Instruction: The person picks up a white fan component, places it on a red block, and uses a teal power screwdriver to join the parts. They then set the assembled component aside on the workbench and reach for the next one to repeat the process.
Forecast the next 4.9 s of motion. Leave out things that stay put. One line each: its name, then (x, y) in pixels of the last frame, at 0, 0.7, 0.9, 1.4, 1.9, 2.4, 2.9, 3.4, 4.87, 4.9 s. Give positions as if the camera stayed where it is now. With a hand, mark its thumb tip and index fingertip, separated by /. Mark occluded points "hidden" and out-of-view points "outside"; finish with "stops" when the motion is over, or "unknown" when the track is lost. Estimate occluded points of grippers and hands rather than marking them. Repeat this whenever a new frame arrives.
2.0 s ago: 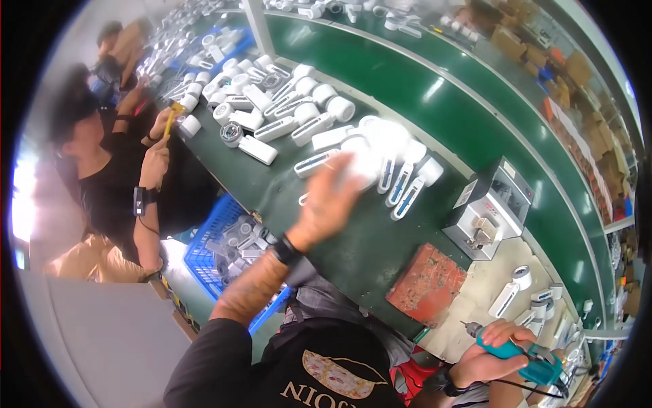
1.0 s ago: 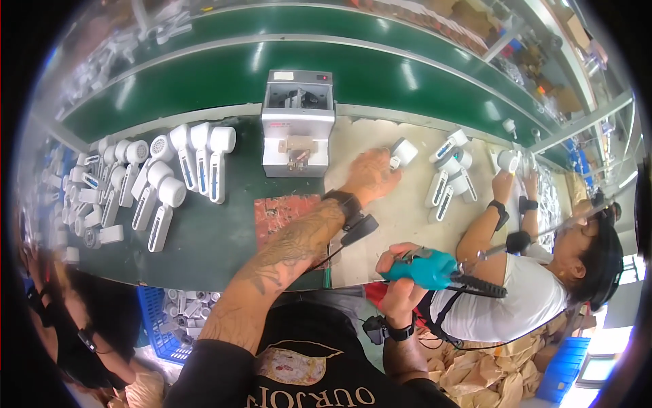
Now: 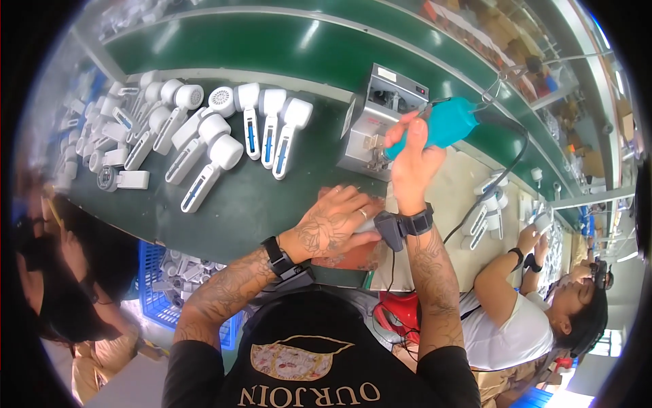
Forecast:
teal power screwdriver: (438, 128) (456, 195) (454, 198) (447, 184) (434, 127) (462, 222) (452, 220) (491, 246) (476, 239) (478, 241)
white handheld fan: (371, 223) (375, 223) (376, 224) (375, 223) (367, 221) (376, 222) (373, 221) (380, 236) (97, 202) (95, 201)
left hand: (373, 236)/(381, 207) (373, 234)/(378, 208) (374, 234)/(378, 208) (372, 232)/(378, 205) (370, 231)/(378, 207) (369, 229)/(379, 206) (370, 230)/(383, 207) (363, 243)/(378, 229) (93, 198)/(106, 199) (93, 195)/(105, 197)
right hand: (419, 119)/(404, 117) (439, 192)/(420, 177) (433, 195)/(415, 186) (426, 177)/(412, 171) (413, 122)/(401, 124) (443, 220)/(426, 199) (422, 223)/(411, 211) (473, 236)/(456, 215) stops

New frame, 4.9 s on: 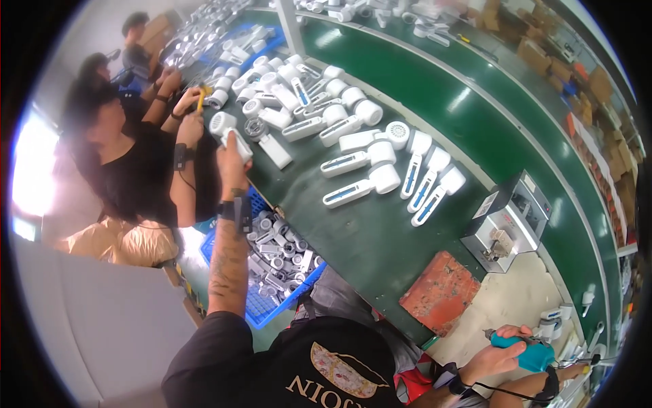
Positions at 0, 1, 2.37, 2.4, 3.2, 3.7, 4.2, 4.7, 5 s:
teal power screwdriver: (526, 351) (496, 346) (499, 339) (498, 335) (513, 321) (520, 322) (535, 291) (528, 306) (528, 305)
left hand: (233, 130)/(242, 139) (423, 265)/(424, 260) (417, 266)/(416, 265) (415, 265)/(414, 263) (462, 227)/(464, 225) (472, 236)/(475, 227) (468, 237)/(473, 218) stops
right hand: (525, 345)/(522, 326) (483, 335)/(496, 329) (487, 331)/(494, 324) (486, 328)/(493, 321) (503, 306)/(510, 298) (511, 302)/(518, 294) (528, 273)/(536, 270) (522, 287)/(530, 281) (523, 289)/(531, 281)

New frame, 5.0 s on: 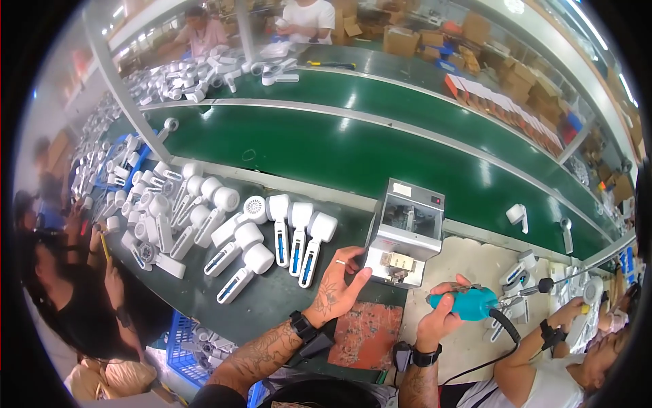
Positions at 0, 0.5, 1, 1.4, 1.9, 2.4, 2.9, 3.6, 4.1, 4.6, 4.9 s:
teal power screwdriver: (468, 303) (457, 297) (448, 296) (463, 313) (466, 344) (469, 361) (482, 381) (492, 354) (500, 342) (490, 289) (503, 305)
white handheld fan: hidden hidden (479, 291) (479, 291) (479, 291) (479, 291) (479, 291) (414, 328) (403, 335) (398, 338) (403, 332)
left hand: (368, 271)/(362, 250) (362, 266)/(357, 248) (358, 264)/(356, 247) (365, 266)/(361, 247) (364, 266)/(353, 241) (323, 169)/(323, 136) (484, 311)/(470, 294) (406, 333)/(410, 321) (394, 336)/(395, 324) stops
right hand: (450, 294)/(461, 277) (440, 289)/(453, 276) (426, 290)/(440, 276) (440, 308)/(455, 293) (446, 341)/(464, 315) (444, 361)/(457, 339) (456, 379)/(469, 361) (484, 362)/(469, 330) (486, 346)/(462, 320) (468, 294)/(449, 270) (493, 307)/(464, 287)

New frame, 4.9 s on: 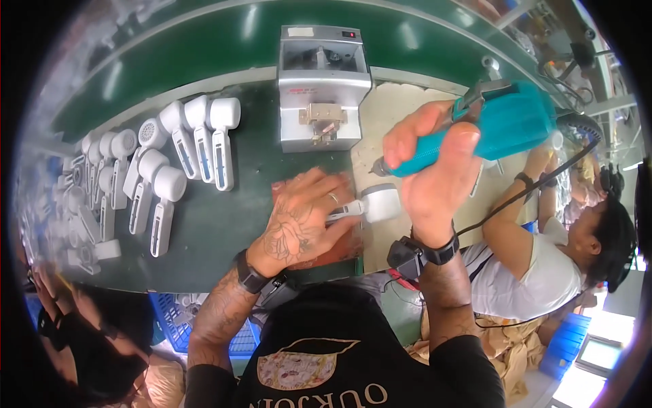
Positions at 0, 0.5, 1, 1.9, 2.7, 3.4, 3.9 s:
teal power screwdriver: (484, 131) (389, 72) (431, 132) (414, 146) (437, 171) (426, 180) (493, 244)
white handheld fan: (359, 207) (343, 205) (346, 205) (342, 206) (349, 205) (347, 203) (346, 229)
left hand: (352, 219)/(349, 204) (342, 225)/(343, 189) (345, 218)/(343, 188) (347, 219)/(343, 188) (340, 210)/(338, 188) (336, 208)/(340, 185) (338, 246)/(331, 227)
right hand: (472, 130)/(416, 119) (350, 70)/(333, 77) (383, 127)/(364, 122) (383, 148)/(369, 149) (406, 164)/(383, 149) (392, 186)/(378, 179) (510, 243)/(471, 218)

